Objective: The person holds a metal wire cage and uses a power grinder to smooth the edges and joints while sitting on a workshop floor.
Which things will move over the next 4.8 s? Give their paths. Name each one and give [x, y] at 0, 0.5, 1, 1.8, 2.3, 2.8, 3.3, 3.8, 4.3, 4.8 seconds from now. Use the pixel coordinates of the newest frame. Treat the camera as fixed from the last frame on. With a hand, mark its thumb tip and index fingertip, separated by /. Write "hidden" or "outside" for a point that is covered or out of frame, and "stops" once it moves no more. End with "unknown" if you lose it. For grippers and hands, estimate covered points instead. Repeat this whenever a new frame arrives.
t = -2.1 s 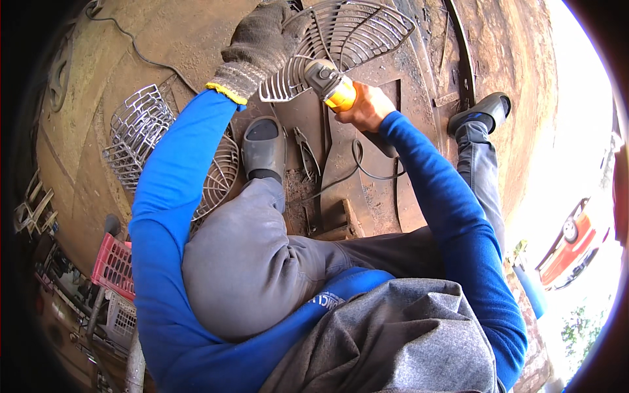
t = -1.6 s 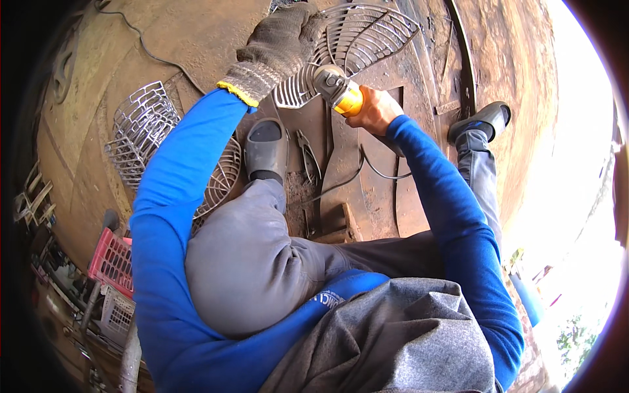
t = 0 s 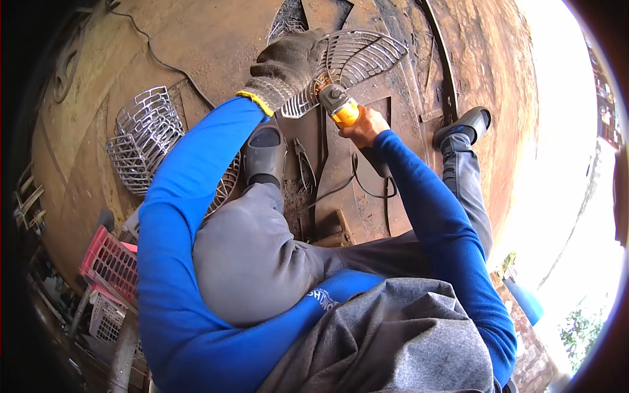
curved metal wire cage: [339, 65] [338, 64] [328, 62] [73, 80] hidden outside [378, 119] [372, 124] [379, 118] [324, 84]
yellow and black angle grinder: [354, 124] [353, 122] [371, 123] [470, 142] [467, 130] [472, 145] [433, 173] [417, 165] [427, 175] [411, 145]
left hand: [325, 45]/[317, 36] [324, 43]/[317, 35] [309, 37]/[303, 31] unknown
right hand: [341, 132]/[355, 119] [340, 132]/[353, 116] [356, 129]/[365, 117] [497, 135]/[475, 113] [493, 125]/[474, 103] [493, 138]/[479, 114] [413, 187]/[417, 148] [392, 180]/[395, 140] [399, 190]/[409, 150] [393, 144]/[397, 122]

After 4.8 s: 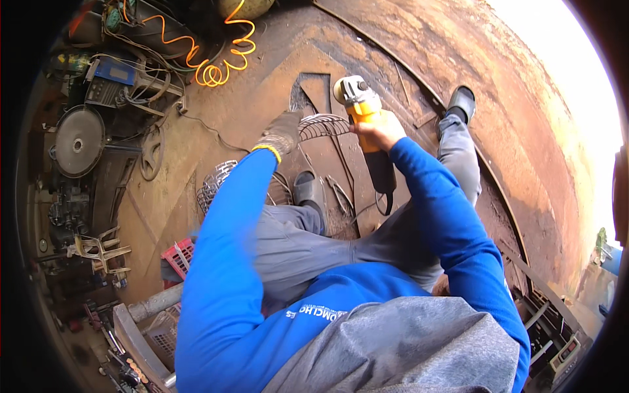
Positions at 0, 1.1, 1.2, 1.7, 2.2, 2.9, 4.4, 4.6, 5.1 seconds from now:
curved metal wire cage: [320, 126] [319, 144] [320, 143] [315, 143] [321, 144] [321, 144] [322, 138] stops
yellow and black angle grinder: [370, 128] [361, 159] [363, 157] [355, 160] [363, 158] stops
left hand: [302, 129]/[299, 115] [304, 156]/[300, 145] [304, 156]/[300, 145] [308, 158]/[302, 146] [310, 157]/[303, 146] [310, 157]/[304, 146] [308, 145]/[304, 139] stops
right hand: [350, 130]/[356, 120] [344, 158]/[350, 153] [346, 156]/[352, 152] [339, 156]/[347, 154] [345, 155]/[354, 154] stops

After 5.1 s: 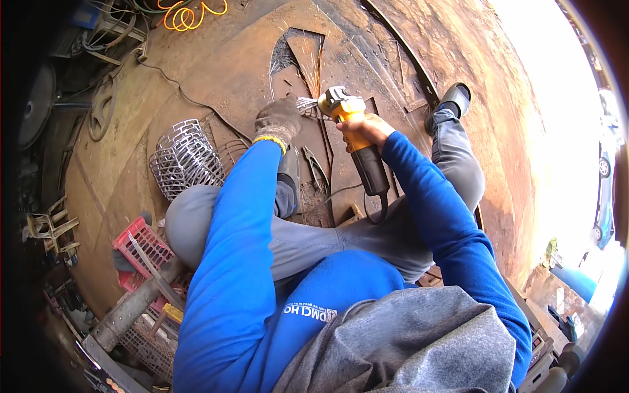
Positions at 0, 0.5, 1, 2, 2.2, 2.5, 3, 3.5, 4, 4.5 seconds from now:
curved metal wire cage: [309, 106] [314, 110] [305, 107] [300, 111] [296, 109] [302, 108] [305, 105] [302, 108] [289, 116] [288, 122]
yellow and black angle grinder: [356, 135] [361, 135] [362, 131] [364, 145] [350, 148] [361, 142] [362, 140] [381, 129] stops
left hand: [292, 114]/[287, 105] [287, 113]/[286, 99] [276, 111]/[272, 97] [276, 128]/[276, 105] [277, 124]/[275, 106] [276, 119]/[274, 105] [280, 117]/[276, 102] [272, 99]/[254, 87] [254, 106]/[245, 114] [254, 105]/[254, 109]
right hand: [339, 126]/[343, 125] [344, 126]/[350, 127] [345, 121]/[349, 124] [346, 145]/[346, 137] [337, 151]/[337, 139] [341, 142]/[342, 131] [343, 139]/[346, 129] [367, 120]/[368, 118] stops

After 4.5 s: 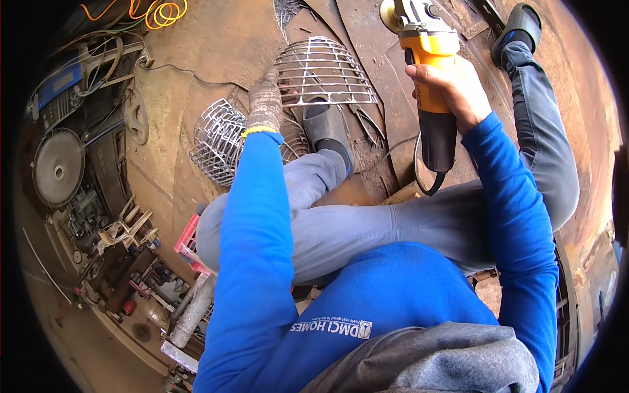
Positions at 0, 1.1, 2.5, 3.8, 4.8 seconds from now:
yellow and black angle grinder: [433, 81] [427, 86] [424, 90] [394, 121] [410, 116]
left hand: [273, 69]/[277, 71] [263, 69]/[270, 77] [262, 71]/[267, 79] [278, 69]/[276, 70] [271, 69]/[268, 79]
right hand: [409, 69]/[414, 64] [400, 77]/[405, 66] [398, 81]/[401, 69] [372, 120]/[372, 111] [395, 103]/[391, 109]

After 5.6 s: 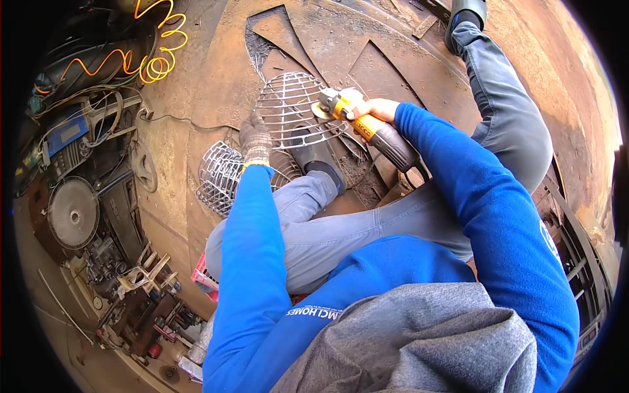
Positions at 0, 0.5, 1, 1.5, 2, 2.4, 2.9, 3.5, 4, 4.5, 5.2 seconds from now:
curved metal wire cage: [297, 110] [297, 110] [298, 109] [302, 108] [305, 107] [311, 106] [334, 105] [321, 95] [326, 91] [312, 99] [310, 105]
yellow and black angle grinder: [366, 125] [370, 119] [372, 122] [371, 122] [370, 110] [368, 104] [380, 105] [385, 92] [385, 74] [368, 93] [338, 97]
left hand: [256, 112]/[256, 119] [255, 112]/[256, 120] [258, 109]/[258, 119] [264, 108]/[266, 115] [265, 106]/[268, 112] [272, 105]/[272, 114] [305, 100]/[302, 103] [300, 92]/[296, 85] [295, 82]/[292, 81] [260, 93]/[264, 102] [266, 98]/[276, 101]
right hand: [347, 117]/[348, 123] [352, 110]/[353, 117] [354, 117]/[358, 122] [355, 118]/[352, 119] [352, 108]/[351, 105] [349, 106]/[351, 100] [357, 109]/[362, 95] [362, 92]/[368, 82] [358, 64]/[364, 58] [344, 95]/[351, 84] [319, 110]/[326, 91]

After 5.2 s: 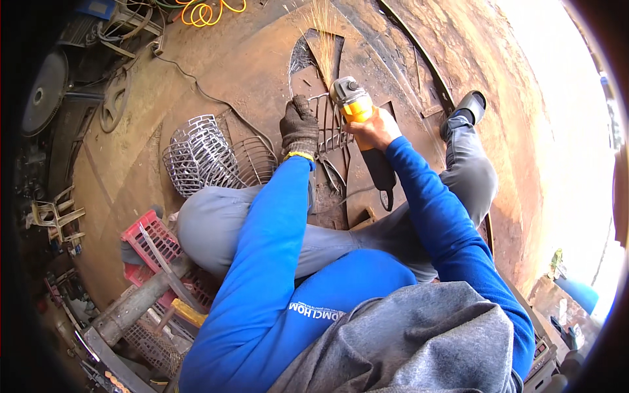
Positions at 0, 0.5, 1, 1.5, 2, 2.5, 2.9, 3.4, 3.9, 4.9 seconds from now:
yellow and black angle grinder: [363, 128] [355, 127] [353, 129] [350, 126] [354, 123] [348, 130] [343, 126] [345, 127] stops
left hand: [301, 97]/[301, 106] [303, 98]/[301, 108] [303, 101]/[301, 104] [306, 107]/[300, 110] [332, 125]/[306, 118] [328, 133]/[300, 118] [323, 137]/[295, 121] [326, 136]/[295, 120] [325, 137]/[294, 123] [331, 138]/[299, 122]
right hand: [345, 129]/[353, 119] [338, 127]/[342, 115] [335, 128]/[340, 119] [333, 126]/[339, 116] [335, 120]/[346, 118] [331, 131]/[336, 123] [327, 130]/[333, 122] [327, 129]/[333, 120] [328, 126]/[335, 119] [327, 125]/[342, 119]

